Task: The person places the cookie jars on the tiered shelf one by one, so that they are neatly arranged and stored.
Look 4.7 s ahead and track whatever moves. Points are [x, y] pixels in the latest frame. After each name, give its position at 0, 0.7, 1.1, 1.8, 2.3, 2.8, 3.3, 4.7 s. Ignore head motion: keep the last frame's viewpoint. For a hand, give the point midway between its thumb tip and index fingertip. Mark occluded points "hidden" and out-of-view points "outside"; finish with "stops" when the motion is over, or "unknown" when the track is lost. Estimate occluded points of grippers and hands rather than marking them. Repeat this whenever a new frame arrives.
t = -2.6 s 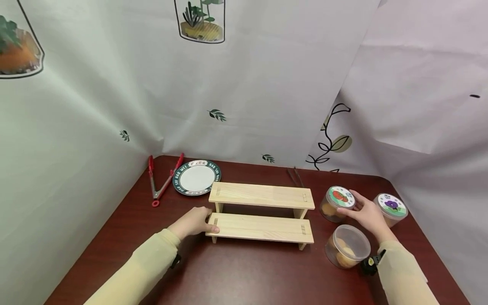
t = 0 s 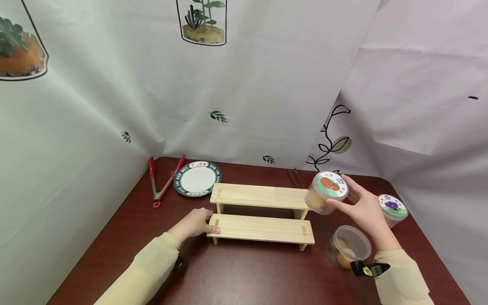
cookie jar with red-orange picture lid: [326, 192] [301, 187] [288, 185] [269, 183] [253, 182] [243, 182] stops
right hand: [334, 188] [307, 183] [294, 180] [272, 176] [254, 176] [244, 176] [244, 175] [282, 182]

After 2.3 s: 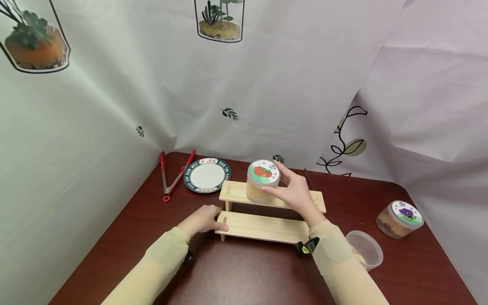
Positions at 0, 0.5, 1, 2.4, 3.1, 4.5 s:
cookie jar with red-orange picture lid: [263, 181] [253, 181] stops
right hand: [265, 175] [255, 175] [255, 175] [294, 183] [326, 189] [389, 206]

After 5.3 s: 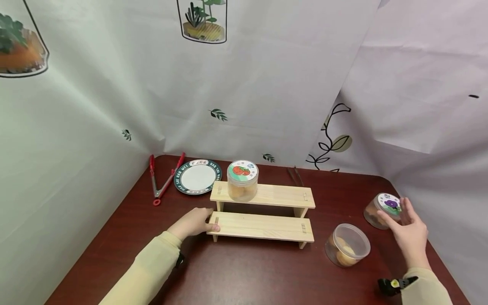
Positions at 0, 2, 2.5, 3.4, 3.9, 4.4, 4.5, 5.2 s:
cookie jar with purple flower lid: [384, 211] [385, 211] [384, 208] [383, 204] [375, 195] [363, 193] [361, 192] [345, 188]

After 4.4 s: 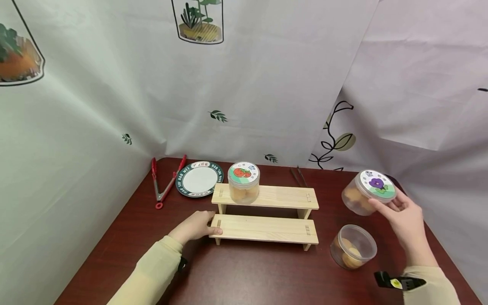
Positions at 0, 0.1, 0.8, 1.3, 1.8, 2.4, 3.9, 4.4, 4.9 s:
cookie jar with purple flower lid: [368, 193] [366, 193] [349, 189] [334, 187] [321, 187] [304, 186] [293, 184] stops
right hand: [381, 193] [379, 193] [360, 188] [344, 184] [329, 183] [310, 183] [298, 180] [307, 184] [322, 195]

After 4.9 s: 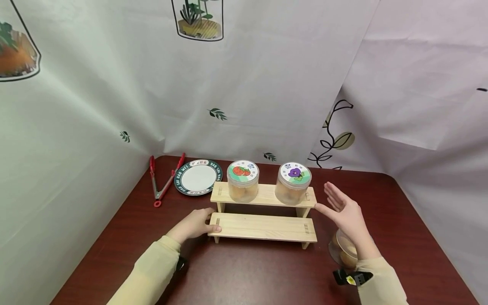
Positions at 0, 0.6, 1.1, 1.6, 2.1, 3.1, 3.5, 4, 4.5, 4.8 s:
plain clear cookie jar: [348, 247] [348, 247] [348, 247] [348, 247] [348, 247] [351, 245] [350, 244] [351, 242] [345, 234] [337, 232]
right hand: [321, 194] [340, 204] [353, 216] [364, 224] [362, 234] [354, 240] [353, 240] [354, 237] [350, 230] [340, 229]

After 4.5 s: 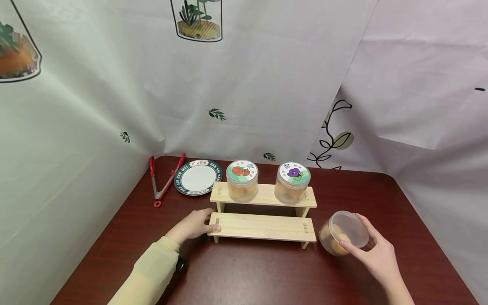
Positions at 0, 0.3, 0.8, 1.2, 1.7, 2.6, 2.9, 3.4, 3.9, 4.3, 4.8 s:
plain clear cookie jar: [343, 233] [335, 231] [317, 229] [307, 228] [288, 226] [258, 226] [253, 225] [248, 221] stops
right hand: [348, 230] [339, 228] [320, 227] [309, 225] [288, 222] [254, 222] [249, 222] [244, 216] stops

